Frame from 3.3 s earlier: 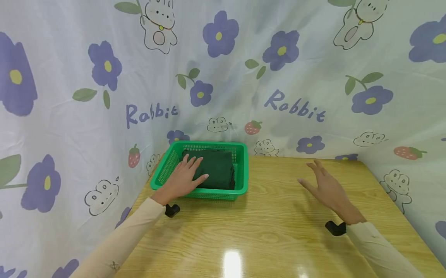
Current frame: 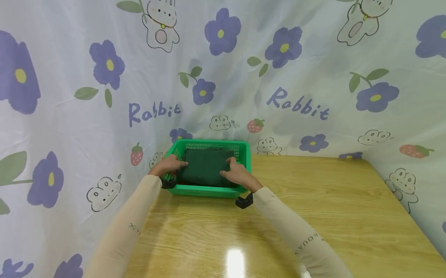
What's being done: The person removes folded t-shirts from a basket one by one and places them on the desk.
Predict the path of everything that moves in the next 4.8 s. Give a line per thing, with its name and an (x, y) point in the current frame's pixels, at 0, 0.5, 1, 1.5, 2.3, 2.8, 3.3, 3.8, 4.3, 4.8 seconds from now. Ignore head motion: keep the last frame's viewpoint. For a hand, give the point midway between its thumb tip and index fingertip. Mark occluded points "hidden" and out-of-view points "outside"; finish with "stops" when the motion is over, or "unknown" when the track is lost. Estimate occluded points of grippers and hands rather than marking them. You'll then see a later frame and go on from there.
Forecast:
folded dark green t-shirt: (208, 166) (207, 166) (206, 166) (205, 166) (206, 165) (206, 165) (206, 165) (209, 164) (212, 163) (218, 162)
left hand: (174, 166) (179, 165) (178, 164) (181, 155) (185, 160) (183, 161) (183, 160) (185, 160) (189, 160) (195, 159)
right hand: (216, 167) (217, 165) (219, 164) (213, 166) (213, 167) (212, 166) (214, 165) (217, 164) (221, 163) (229, 162)

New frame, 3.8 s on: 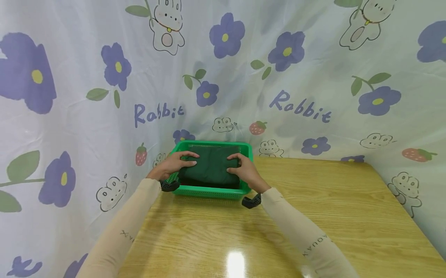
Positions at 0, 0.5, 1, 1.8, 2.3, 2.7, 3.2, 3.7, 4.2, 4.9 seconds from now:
folded dark green t-shirt: (212, 164) (215, 163) (221, 162) (233, 162) (238, 162) (243, 160) (251, 158) (260, 160) (270, 161) (282, 163)
left hand: (189, 160) (192, 160) (199, 160) (208, 160) (214, 159) (218, 158) (227, 155) (237, 156) (247, 158) (260, 161)
right hand: (220, 165) (224, 164) (231, 163) (243, 164) (249, 163) (254, 162) (262, 160) (272, 162) (282, 163) (292, 166)

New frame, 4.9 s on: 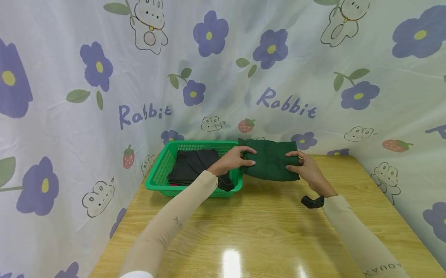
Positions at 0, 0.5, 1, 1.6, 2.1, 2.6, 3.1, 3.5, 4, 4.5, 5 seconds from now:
folded dark green t-shirt: (270, 159) (273, 162) (274, 165) (274, 168) (273, 170) stops
left hand: (249, 158) (254, 161) (260, 164) (259, 168) (256, 168) (253, 169) (252, 171) (251, 172) (252, 174) (260, 165) (251, 161)
right hand: (280, 162) (281, 164) (281, 166) (279, 168) (279, 168) (280, 169) (280, 169) (281, 170) (282, 171) (283, 164) (274, 161)

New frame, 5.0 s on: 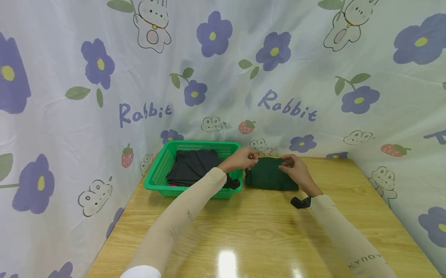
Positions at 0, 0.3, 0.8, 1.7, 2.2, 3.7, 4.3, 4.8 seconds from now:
left hand: (251, 162) (244, 160) (236, 163) (211, 163) (196, 160) (175, 165) (175, 167) (172, 161)
right hand: (274, 163) (265, 160) (254, 160) (232, 162) (220, 165) (205, 171) stops

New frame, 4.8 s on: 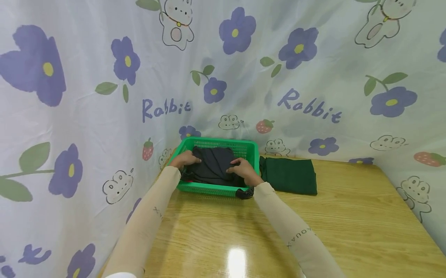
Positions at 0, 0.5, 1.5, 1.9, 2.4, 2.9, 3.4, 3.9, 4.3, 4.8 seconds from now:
folded dark gray t-shirt: (213, 165) (213, 165) (213, 165) (212, 165) (214, 162) (217, 160) (223, 157) (232, 155) (240, 154) (250, 153)
left hand: (189, 157) (193, 156) (194, 162) (193, 160) (193, 157) (195, 155) (200, 152) (208, 150) (214, 148) (224, 148)
right hand: (221, 167) (221, 165) (215, 165) (217, 165) (220, 162) (225, 160) (231, 158) (241, 157) (248, 157) (259, 157)

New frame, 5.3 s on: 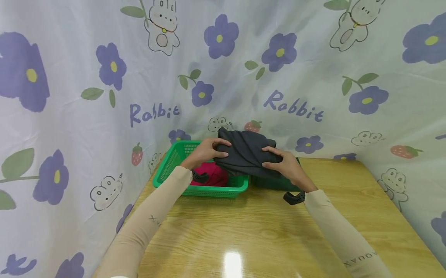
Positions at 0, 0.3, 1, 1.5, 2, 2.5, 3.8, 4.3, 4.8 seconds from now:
folded dark gray t-shirt: (246, 152) (252, 153) (265, 156) (275, 158) (288, 162) (299, 165) (324, 171) (329, 173) (333, 177)
left hand: (222, 150) (228, 151) (241, 153) (252, 156) (264, 160) (277, 163) (302, 172) (307, 173) (311, 177)
right hand: (256, 157) (262, 158) (276, 160) (287, 164) (299, 168) (312, 170) (336, 175) (341, 175) (344, 179)

